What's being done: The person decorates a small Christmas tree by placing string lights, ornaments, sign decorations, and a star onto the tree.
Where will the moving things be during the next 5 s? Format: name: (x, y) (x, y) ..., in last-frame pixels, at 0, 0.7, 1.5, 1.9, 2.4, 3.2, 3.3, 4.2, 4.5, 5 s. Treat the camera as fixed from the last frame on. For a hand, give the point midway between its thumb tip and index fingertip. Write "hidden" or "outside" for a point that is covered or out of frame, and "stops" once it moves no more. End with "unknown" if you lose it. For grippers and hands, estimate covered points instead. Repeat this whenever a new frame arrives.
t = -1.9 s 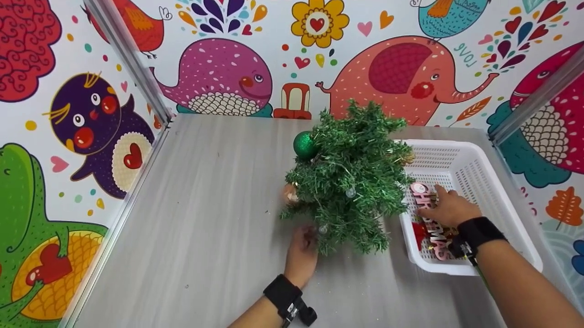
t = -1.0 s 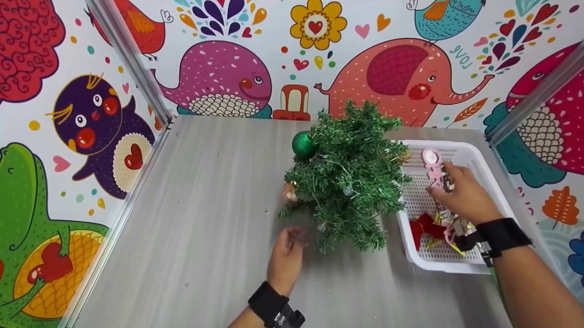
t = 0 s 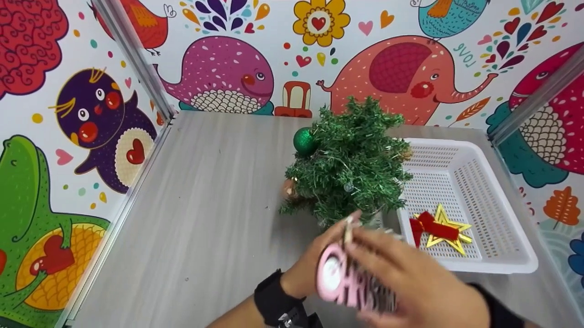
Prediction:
Merry Christmas hanging sign: (358, 281) (326, 311) (289, 247) (343, 289) (368, 258) (359, 216) (358, 214) (356, 237) (354, 237) (351, 235)
right hand: (354, 283) (317, 321) unknown

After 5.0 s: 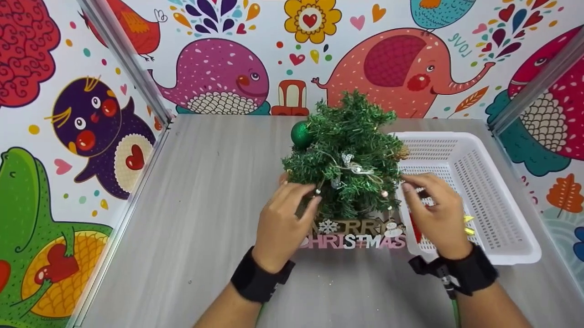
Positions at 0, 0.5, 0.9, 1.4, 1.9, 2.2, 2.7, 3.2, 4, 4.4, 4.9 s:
red ribbon bow: (416, 226) (416, 226) (413, 213) (411, 209) (423, 202) (438, 178) (376, 260) (354, 253) (350, 201) (351, 198) (349, 194)
left hand: (315, 198) (269, 230) (264, 238) (267, 239) (272, 241) (284, 236) (354, 259) (349, 257) (330, 205) (331, 201) (331, 196)
right hand: (405, 186) (432, 182) (420, 221) (415, 223) (426, 211) (445, 189) (377, 262) (352, 261) (369, 203) stops

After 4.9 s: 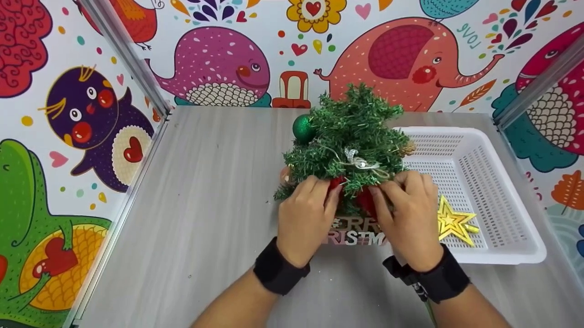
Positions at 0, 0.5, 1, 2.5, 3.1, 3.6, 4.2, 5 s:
red ribbon bow: (354, 191) (355, 194) (355, 194) (352, 206) stops
gold star tree topper: (451, 220) (451, 220) (451, 220) (451, 220) (446, 222) (445, 210) (471, 209) (363, 230)
left hand: (334, 192) (332, 197) (332, 199) (288, 252) (296, 249) (294, 248) (311, 234) (342, 202)
right hand: (375, 198) (374, 202) (372, 203) (436, 200) (436, 226) (441, 191) (469, 186) (378, 210)

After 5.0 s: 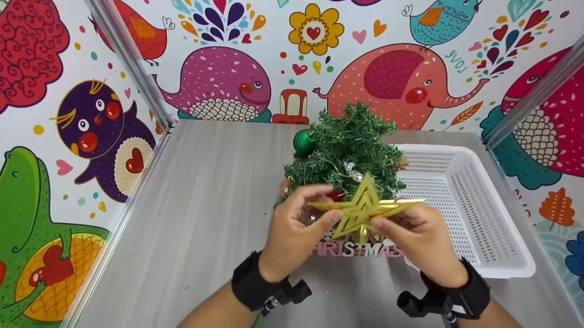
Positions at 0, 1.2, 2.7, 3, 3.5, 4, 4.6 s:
gold star tree topper: (364, 209) (379, 51) (376, 83) (372, 80) (358, 80) (345, 82) hidden
left hand: (340, 210) (357, 118) (347, 114) (345, 111) (335, 105) (331, 109) unknown
right hand: (374, 219) (376, 77) (371, 102) (371, 104) (368, 104) (374, 104) unknown

